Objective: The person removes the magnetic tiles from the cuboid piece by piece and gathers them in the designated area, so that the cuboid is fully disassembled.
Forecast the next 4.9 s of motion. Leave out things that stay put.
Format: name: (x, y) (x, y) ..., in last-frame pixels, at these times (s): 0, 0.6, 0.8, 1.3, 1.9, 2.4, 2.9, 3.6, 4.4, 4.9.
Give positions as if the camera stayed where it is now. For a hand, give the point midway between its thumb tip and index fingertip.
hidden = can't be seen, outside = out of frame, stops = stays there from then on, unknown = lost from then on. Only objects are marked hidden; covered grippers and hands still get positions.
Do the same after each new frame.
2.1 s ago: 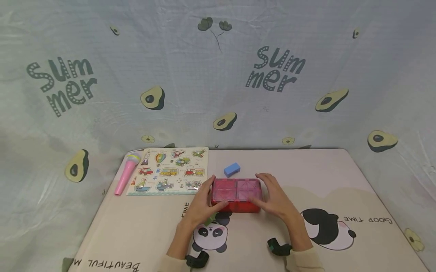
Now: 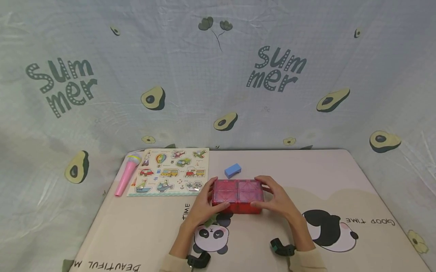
pink square magnetic tile: (250, 191) (250, 191) (249, 191) (250, 191) (250, 190) (250, 189) (250, 188) (255, 181) (267, 164) (270, 160)

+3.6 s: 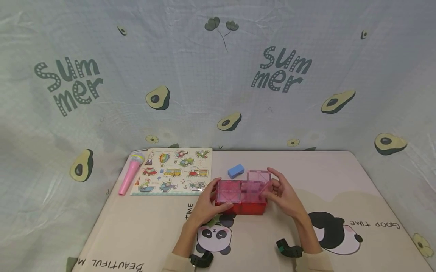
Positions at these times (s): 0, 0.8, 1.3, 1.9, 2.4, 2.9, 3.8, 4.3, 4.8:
pink square magnetic tile: (259, 181) (271, 165) stops
right hand: (263, 181) (276, 164) (277, 161) (277, 162) (279, 165) (279, 166) (279, 166) (281, 163) (279, 161)

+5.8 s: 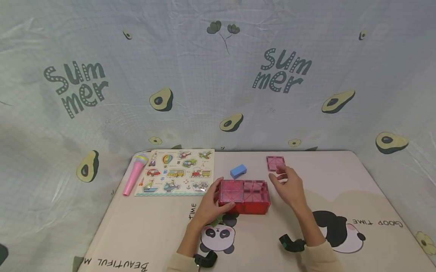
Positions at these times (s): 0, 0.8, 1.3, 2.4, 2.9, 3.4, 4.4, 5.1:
right hand: (271, 172) (263, 187) (262, 188) (266, 187) (271, 189) (273, 192) (275, 197) (278, 198)

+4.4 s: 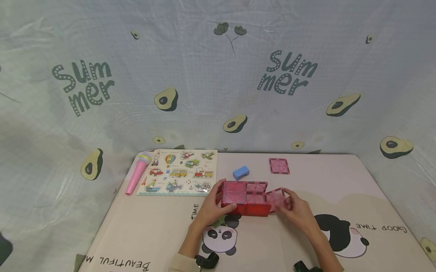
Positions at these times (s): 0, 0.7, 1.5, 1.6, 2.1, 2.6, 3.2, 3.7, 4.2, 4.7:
pink square magnetic tile: (276, 199) (277, 199) (296, 179) (297, 177) (304, 169) (305, 166) (304, 166) stops
right hand: (278, 199) (281, 200) (299, 182) (301, 180) (308, 171) (309, 167) (310, 168) (308, 170) stops

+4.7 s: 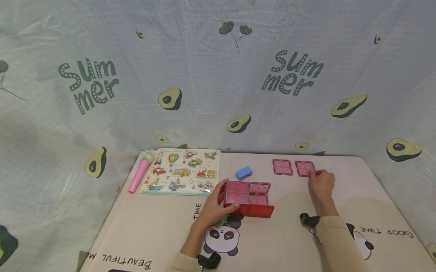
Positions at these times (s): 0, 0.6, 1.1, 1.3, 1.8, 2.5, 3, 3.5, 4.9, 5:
right hand: (312, 173) (314, 172) (314, 168) (313, 167) (310, 168) (298, 174) (288, 183) (277, 193) (263, 213) (263, 213)

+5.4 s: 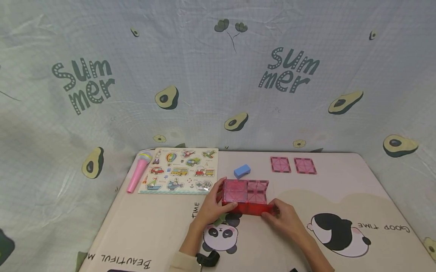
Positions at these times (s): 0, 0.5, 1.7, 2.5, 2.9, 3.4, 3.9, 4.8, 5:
red square magnetic tile: (260, 209) (260, 210) (267, 208) (275, 203) (282, 200) (292, 195) (305, 186) (327, 170) (330, 168)
right hand: (262, 212) (263, 214) (270, 212) (278, 207) (286, 202) (298, 197) (311, 189) (333, 173) (337, 170)

